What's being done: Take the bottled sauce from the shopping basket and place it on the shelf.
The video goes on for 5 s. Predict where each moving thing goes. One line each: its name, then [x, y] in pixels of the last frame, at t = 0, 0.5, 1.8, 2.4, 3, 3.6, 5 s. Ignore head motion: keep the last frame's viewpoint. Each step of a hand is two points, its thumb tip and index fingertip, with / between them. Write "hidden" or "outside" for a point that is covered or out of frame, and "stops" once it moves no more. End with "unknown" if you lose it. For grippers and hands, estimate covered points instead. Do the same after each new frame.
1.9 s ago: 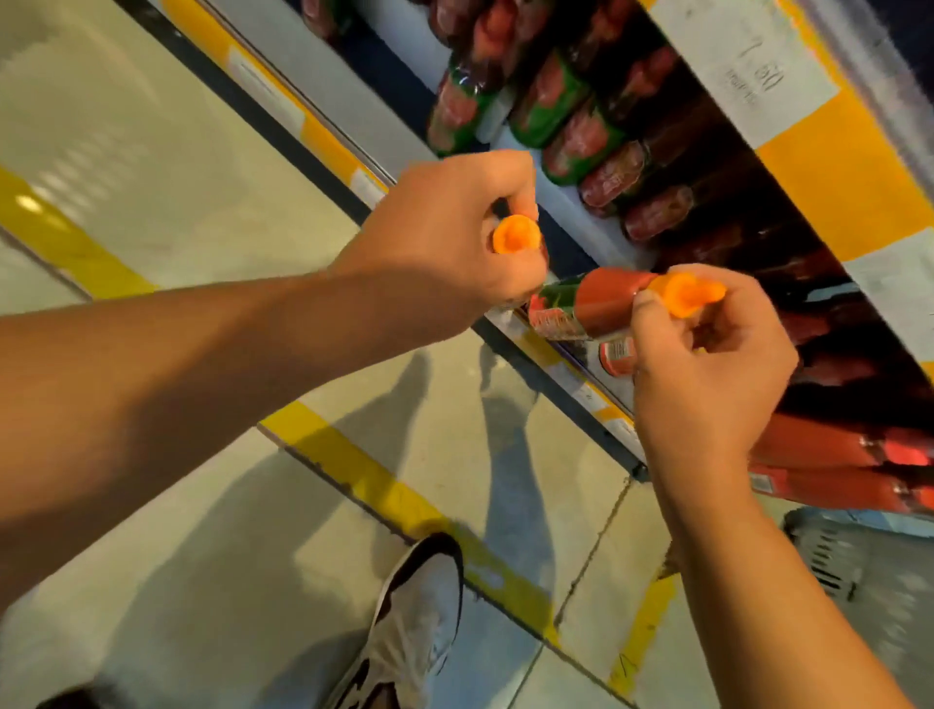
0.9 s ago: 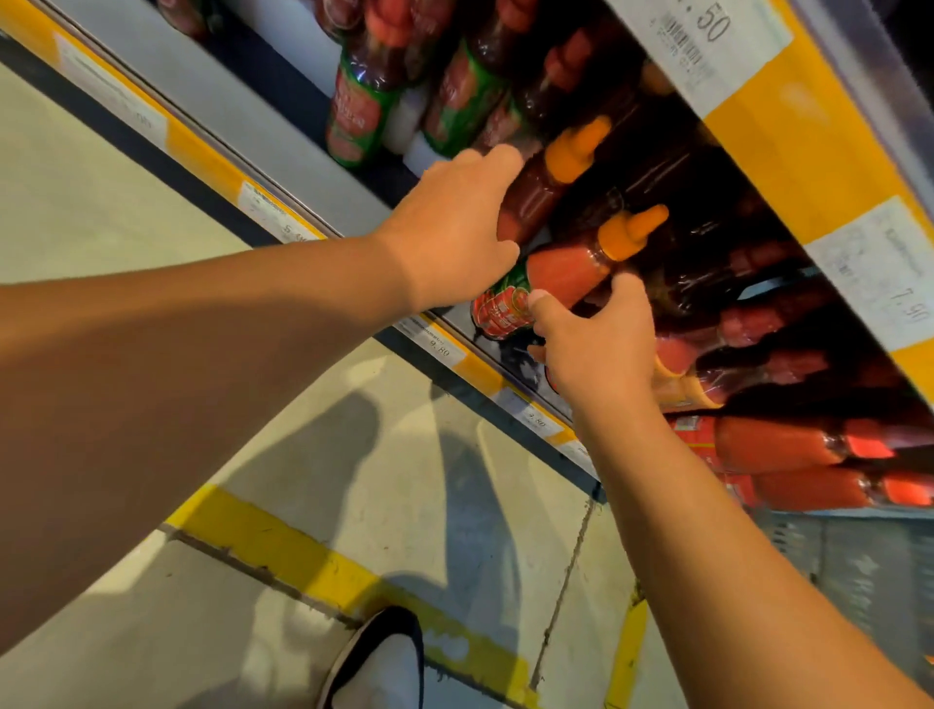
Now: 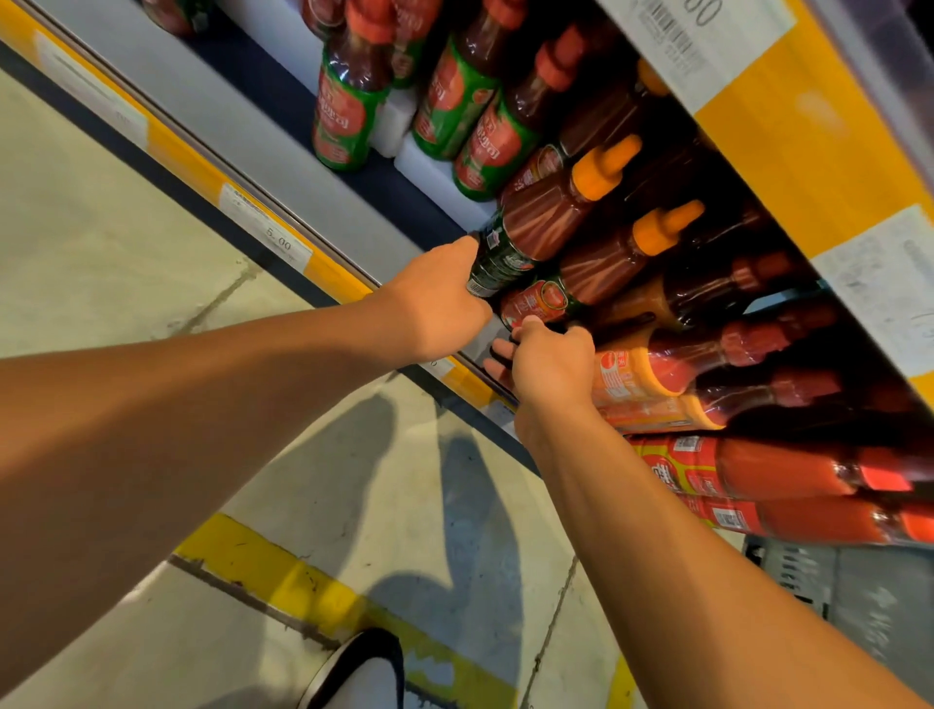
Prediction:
left hand: [477, 307]/[478, 285] [480, 288]/[460, 300] unknown
right hand: [531, 325]/[549, 324] [491, 424]/[529, 374] unknown

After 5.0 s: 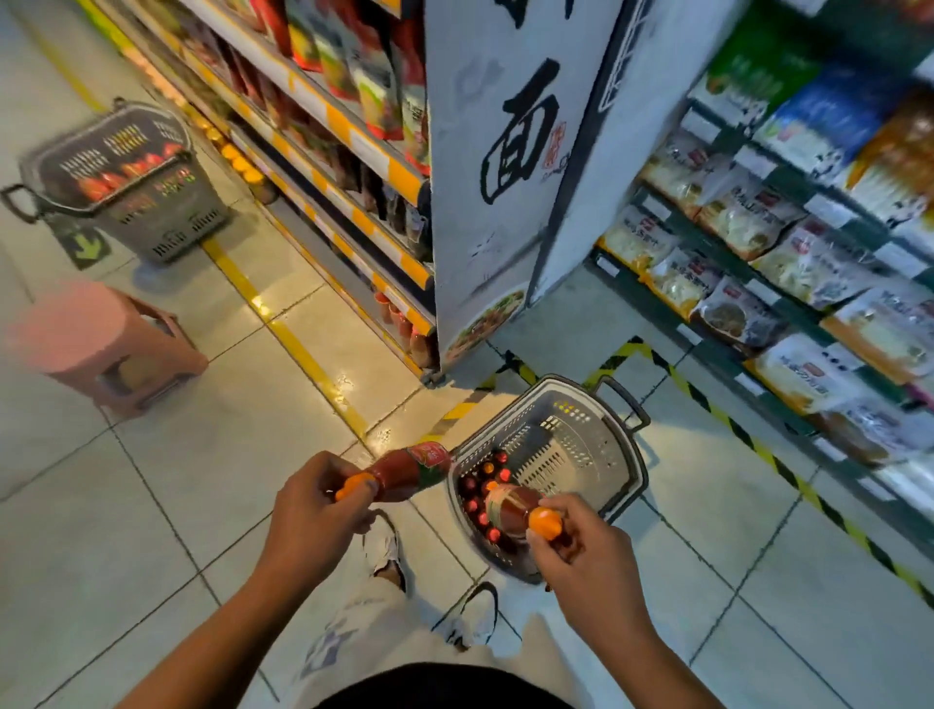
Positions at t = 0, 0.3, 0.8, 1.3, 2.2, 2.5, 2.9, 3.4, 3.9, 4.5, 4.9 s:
orange-capped sauce bottle: [397, 474] [266, 473] [42, 364] [96, 239] [249, 238] [295, 262] [339, 264] [358, 272] [350, 276] stops
orange-capped sauce bottle: [521, 513] [394, 485] [205, 388] [226, 275] [297, 274] [334, 292] [360, 289] stops
left hand: [367, 483]/[361, 481] [225, 487]/[217, 489] outside [57, 233]/[46, 229] [237, 229]/[236, 236] [284, 257]/[280, 259] [331, 258]/[325, 261] [352, 262]/[346, 261] [305, 267]/[307, 269] [250, 320]/[252, 320] [375, 407]/[373, 411]
right hand: [527, 538]/[538, 519] [392, 499]/[390, 484] [191, 392]/[178, 373] [211, 262]/[205, 256] [288, 266]/[285, 261] [325, 284]/[326, 280] [351, 274]/[352, 279] [351, 280]/[352, 276] [313, 303]/[331, 296] [239, 388]/[260, 382] [370, 509]/[387, 510]

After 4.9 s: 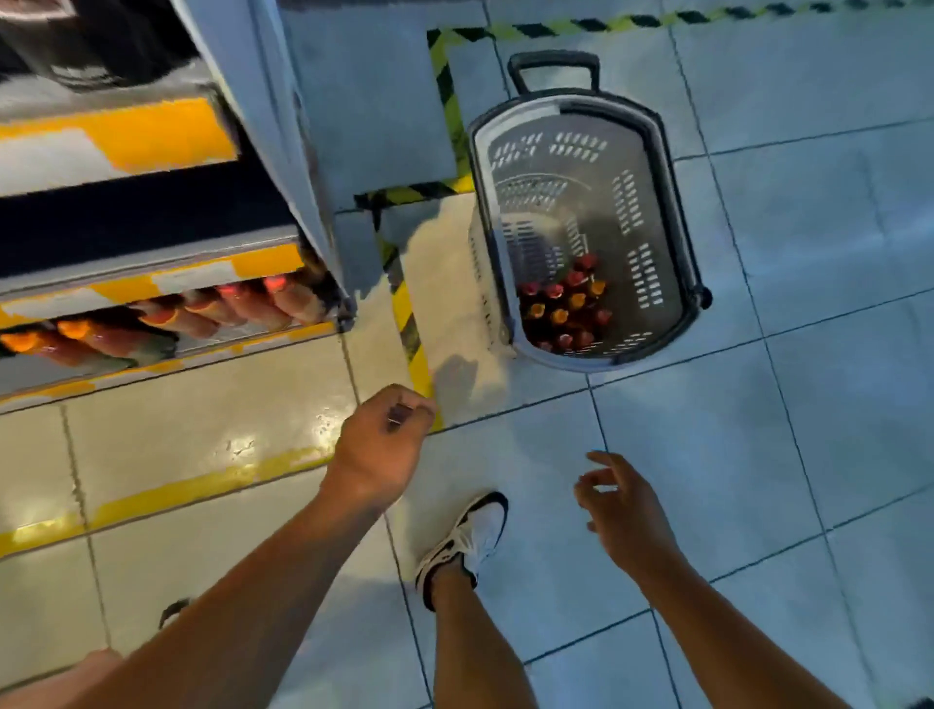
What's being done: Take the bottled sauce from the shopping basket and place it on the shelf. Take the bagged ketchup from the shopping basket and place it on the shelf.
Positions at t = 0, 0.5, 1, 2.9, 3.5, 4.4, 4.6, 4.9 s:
gray shopping basket: [584, 234] [584, 234] [557, 238] [507, 564] [322, 668] [265, 618] [252, 602] [256, 576]
left hand: [428, 409]/[436, 415] [522, 276]/[505, 289] [509, 236]/[490, 253] [229, 685]/outside outside [156, 545]/[152, 510] [160, 529]/[148, 497] [179, 500]/[166, 477]
right hand: [572, 485]/[578, 459] [705, 318]/[713, 311] [672, 236]/[683, 231] [673, 655]/[707, 649] outside outside outside [277, 684]/[301, 691]

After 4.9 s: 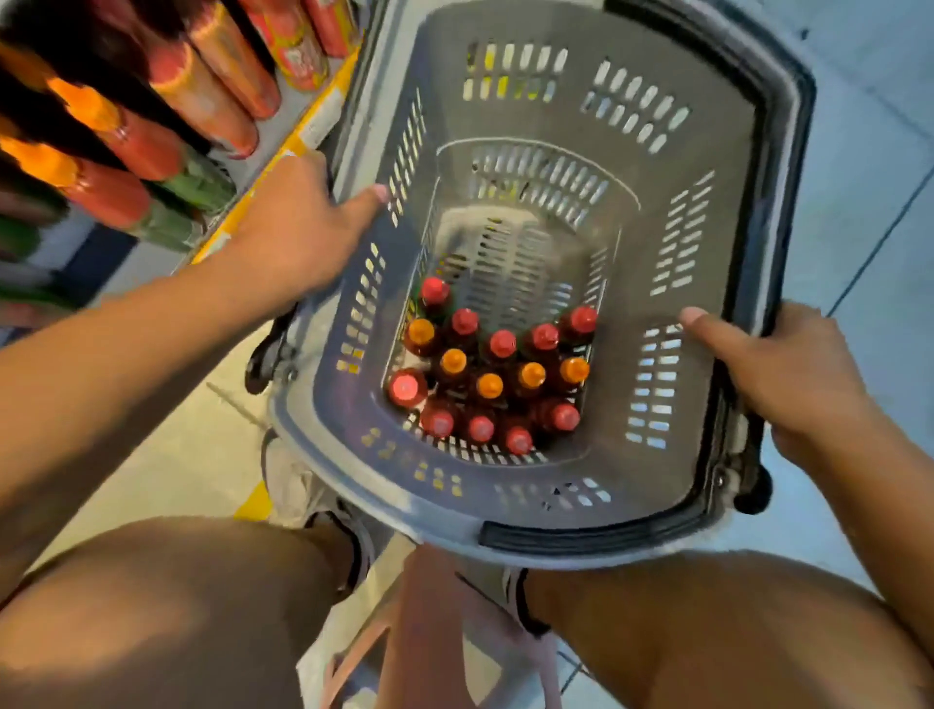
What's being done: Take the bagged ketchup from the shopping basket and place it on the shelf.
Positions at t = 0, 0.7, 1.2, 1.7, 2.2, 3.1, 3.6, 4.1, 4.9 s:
gray shopping basket: [533, 278] [516, 250] [556, 211] [574, 235] [555, 288] [575, 277] stops
red-capped green-label sauce bottle: [433, 298] [433, 298] [433, 298] [433, 298] [433, 298] hidden hidden [416, 226] outside
red-capped green-label sauce bottle: [464, 326] [464, 326] [464, 326] [464, 326] [464, 326] [492, 327] [505, 327] [489, 293] outside
left hand: [382, 180]/[342, 193] [362, 194]/[309, 181] [383, 194]/[348, 173] [441, 304]/[384, 332] [412, 382]/[377, 424] [471, 325]/[476, 317] [480, 307]/[474, 304] [421, 144]/[367, 131] outside
right hand: [686, 306]/[709, 319] [695, 267]/[724, 270] [735, 207]/[770, 212] [738, 159]/[775, 139] [706, 184]/[743, 159] [490, 330]/[487, 309] [498, 343]/[504, 324] [506, 256]/[539, 261] outside

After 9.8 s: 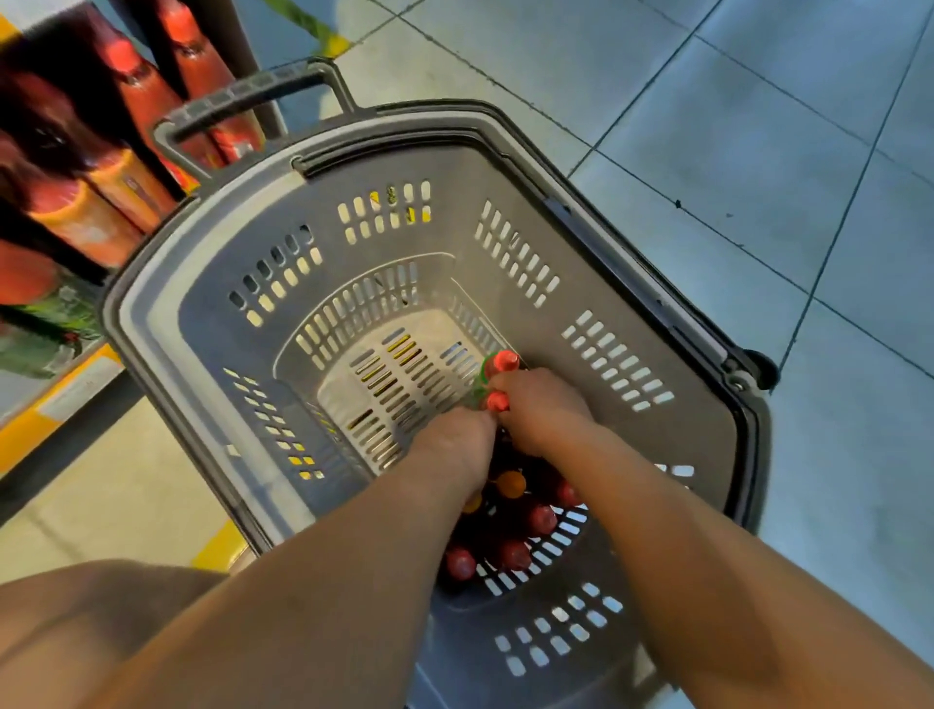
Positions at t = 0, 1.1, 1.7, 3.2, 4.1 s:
red-capped green-label sauce bottle: hidden [394, 392] hidden outside outside
red-capped green-label sauce bottle: [496, 402] [481, 399] hidden outside outside
left hand: [467, 464]/[486, 427] [382, 325]/[412, 325] unknown
right hand: [507, 407]/[505, 408] [484, 393]/[476, 363] unknown

